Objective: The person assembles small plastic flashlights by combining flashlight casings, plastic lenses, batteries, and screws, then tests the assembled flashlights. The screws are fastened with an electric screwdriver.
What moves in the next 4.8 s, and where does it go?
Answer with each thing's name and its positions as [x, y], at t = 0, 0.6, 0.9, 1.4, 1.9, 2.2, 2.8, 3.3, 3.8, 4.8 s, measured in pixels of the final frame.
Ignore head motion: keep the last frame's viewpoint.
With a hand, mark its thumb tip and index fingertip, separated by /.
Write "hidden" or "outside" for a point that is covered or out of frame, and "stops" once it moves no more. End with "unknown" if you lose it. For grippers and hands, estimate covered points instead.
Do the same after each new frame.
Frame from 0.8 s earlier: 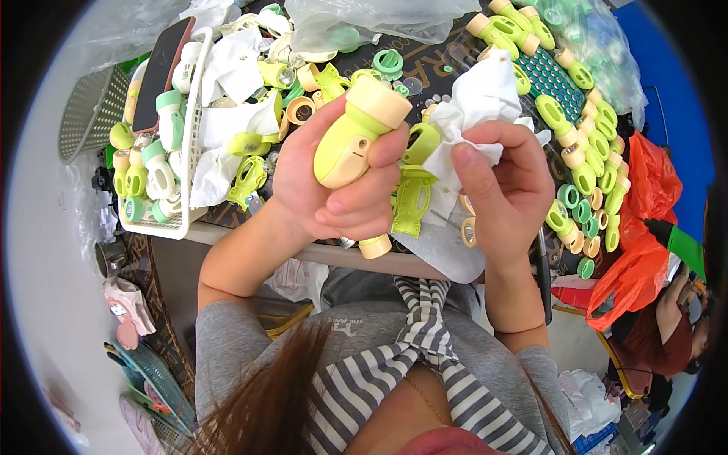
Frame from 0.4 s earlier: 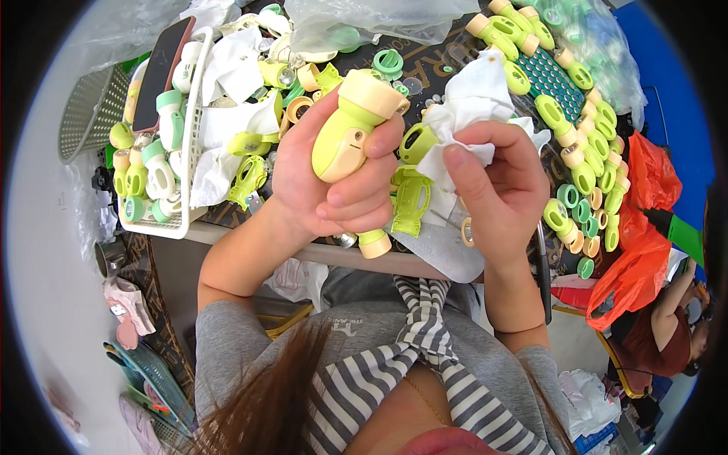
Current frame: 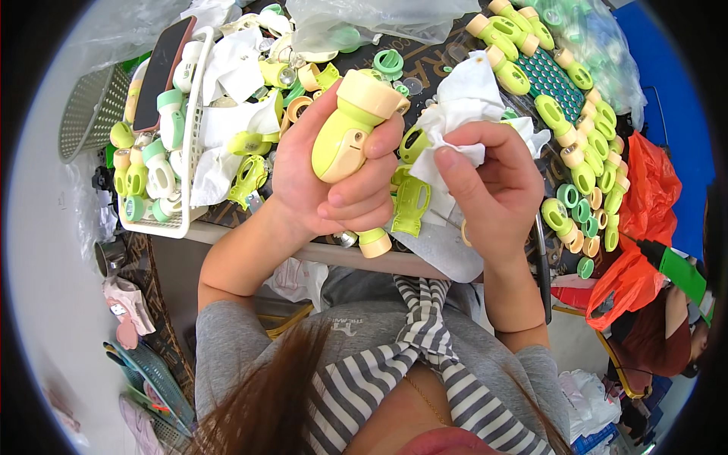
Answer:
lime green flashlight with cream cap: [356, 127] [357, 128] [358, 128] [359, 130] [367, 135] [374, 134] [376, 120] [373, 108] [362, 110] [385, 131]
right hand: [440, 159]/[453, 138] [431, 162]/[441, 142] [429, 161]/[439, 141] [427, 164]/[436, 143] [425, 163]/[435, 145] [427, 163]/[438, 146] [434, 160]/[444, 142] [430, 161]/[441, 143] [426, 162]/[435, 142] [428, 160]/[434, 141]

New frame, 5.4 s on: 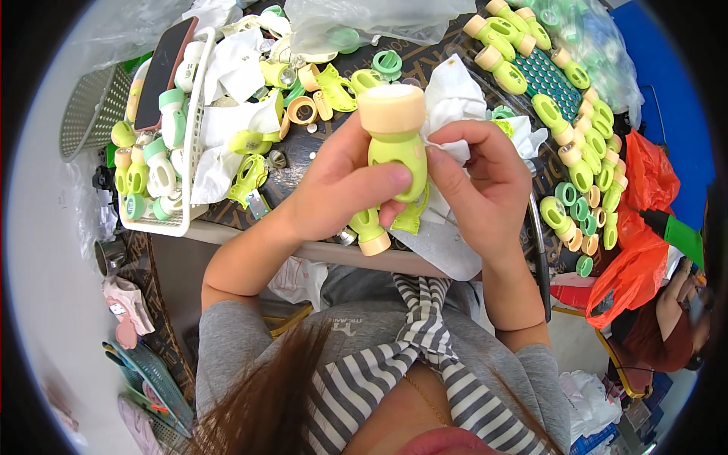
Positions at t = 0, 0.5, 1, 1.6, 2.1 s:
lime green flashlight with cream cap: [395, 143] [410, 137] [415, 145] [410, 133] [390, 134]
white wiping cloth: [453, 113] [468, 106] [472, 104] [470, 107] [454, 119]
left hand: [405, 172]/[417, 128] [425, 187]/[406, 119] [428, 185]/[404, 119] [426, 178]/[416, 110] [363, 157]/[421, 122]
right hand: [430, 156]/[436, 138] [442, 151]/[450, 131] [445, 158]/[453, 138] [441, 160]/[450, 142] [429, 176]/[435, 159]

